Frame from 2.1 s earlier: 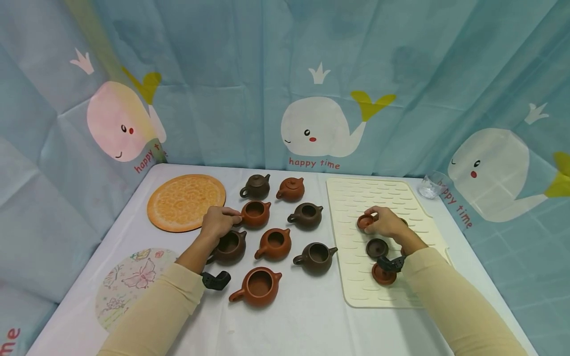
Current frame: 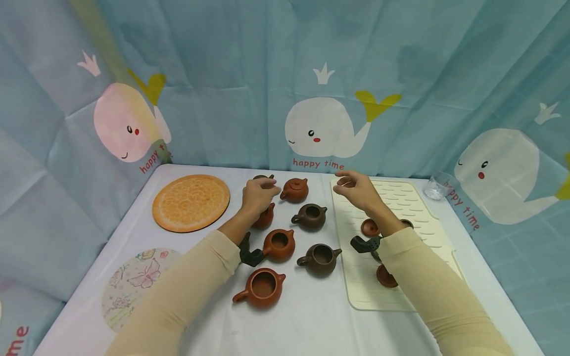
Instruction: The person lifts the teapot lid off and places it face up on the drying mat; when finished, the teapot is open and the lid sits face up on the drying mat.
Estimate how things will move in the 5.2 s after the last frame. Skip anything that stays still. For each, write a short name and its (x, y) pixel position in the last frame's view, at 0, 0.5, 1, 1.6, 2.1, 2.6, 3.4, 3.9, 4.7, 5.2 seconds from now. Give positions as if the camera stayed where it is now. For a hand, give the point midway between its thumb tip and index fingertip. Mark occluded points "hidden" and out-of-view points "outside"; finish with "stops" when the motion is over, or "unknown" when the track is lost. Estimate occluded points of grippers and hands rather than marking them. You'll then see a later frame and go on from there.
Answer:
small red clay teapot lid: (296, 185) (296, 185) (296, 185) (296, 184) (296, 183) (296, 184) (298, 173) (304, 170) (326, 166) (346, 169)
right hand: (330, 181) (308, 179) (297, 181) (294, 182) (291, 183) (289, 183) (297, 175) (303, 171) (321, 163) (337, 168)

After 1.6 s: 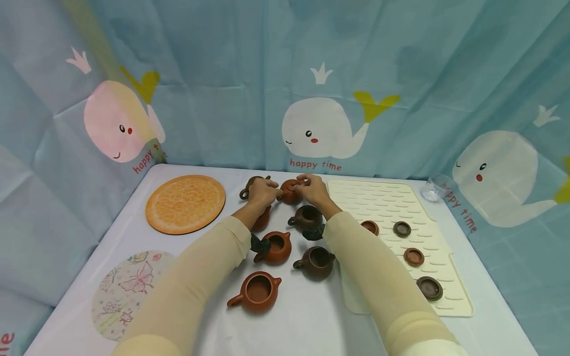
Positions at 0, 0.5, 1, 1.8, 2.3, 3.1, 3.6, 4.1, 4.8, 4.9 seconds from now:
small red clay teapot lid: (293, 185) (293, 185) (293, 185) (295, 175) (301, 172) (324, 168) (343, 171) (368, 175) (387, 187) (389, 189)
right hand: (290, 183) (287, 184) (286, 184) (294, 176) (300, 172) (318, 164) (335, 170) (360, 176) (381, 187) (383, 188)

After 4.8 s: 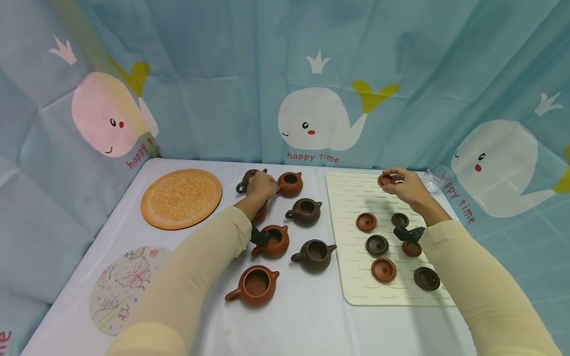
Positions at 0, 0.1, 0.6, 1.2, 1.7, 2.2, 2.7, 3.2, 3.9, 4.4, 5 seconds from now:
small red clay teapot lid: (386, 180) (388, 182) (394, 191) (393, 201) stops
left hand: (271, 187) (271, 186) (271, 187) (271, 186) (267, 180) (248, 174) (231, 176) (232, 181) (234, 185) stops
right hand: (379, 180) (381, 181) (387, 191) (387, 202) (389, 200) (398, 189) (389, 180) (358, 167) (300, 158) (270, 164) (256, 173)

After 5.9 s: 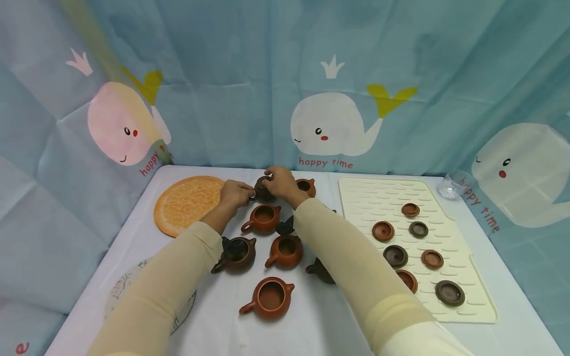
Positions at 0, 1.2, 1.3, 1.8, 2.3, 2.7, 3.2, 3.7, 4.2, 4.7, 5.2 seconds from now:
dark brown teapot lid: (265, 182) (269, 171) (271, 171) (288, 169) (310, 168) (332, 165) (351, 173) (371, 177) (379, 186) (382, 197) (380, 204)
right hand: (257, 177) (268, 171) (271, 170) (286, 161) (309, 160) (325, 162) (345, 173) (365, 176) (373, 185) (376, 197) (374, 204)

